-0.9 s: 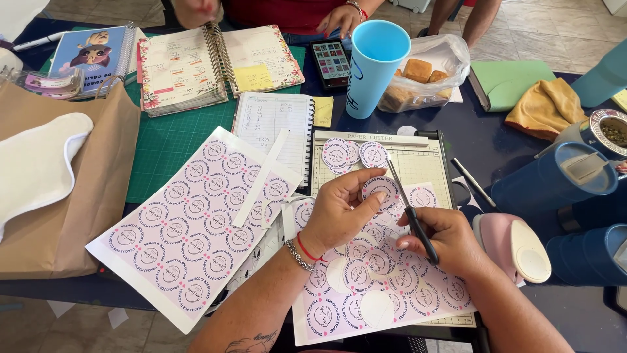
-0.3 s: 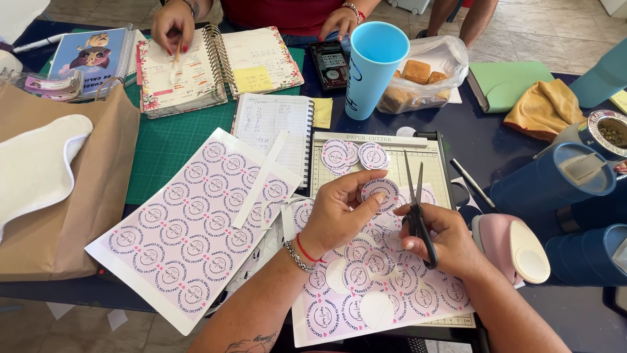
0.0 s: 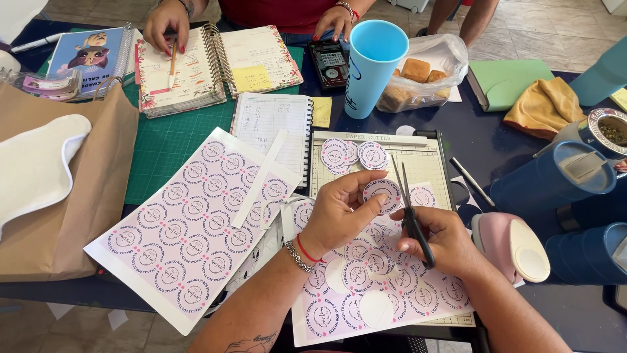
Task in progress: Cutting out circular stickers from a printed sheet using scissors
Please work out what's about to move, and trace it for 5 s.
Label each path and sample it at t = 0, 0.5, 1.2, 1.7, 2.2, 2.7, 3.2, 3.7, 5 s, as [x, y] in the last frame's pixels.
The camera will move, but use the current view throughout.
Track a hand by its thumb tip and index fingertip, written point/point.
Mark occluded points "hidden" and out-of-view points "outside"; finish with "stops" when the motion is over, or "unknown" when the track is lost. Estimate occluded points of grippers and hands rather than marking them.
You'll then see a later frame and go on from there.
left hand: [384, 200]/[387, 177] [384, 197]/[381, 178] [389, 206]/[387, 187] [387, 204]/[387, 185] [386, 203]/[388, 186] [386, 203]/[389, 187] [390, 206]/[378, 165] [390, 205]/[385, 183] [389, 210]/[384, 189]
right hand: [393, 246]/[395, 221] [394, 238]/[399, 213] [402, 247]/[390, 221] [397, 242]/[395, 230] [395, 244]/[401, 234] [397, 244]/[406, 238] [397, 242]/[402, 224] [398, 242]/[402, 221] [396, 245]/[402, 226]

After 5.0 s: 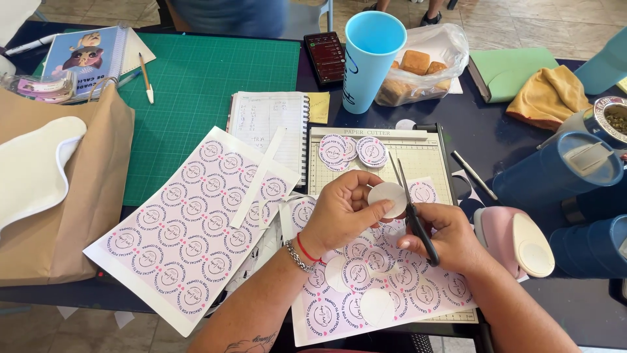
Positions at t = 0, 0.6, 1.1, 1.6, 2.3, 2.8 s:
round printed sticker with white back: [387, 200] [385, 200] [383, 201] [379, 202] [378, 203] [374, 204]
left hand: [389, 207]/[383, 186] [387, 207]/[382, 186] [384, 208]/[381, 187] [381, 210]/[380, 188] stops

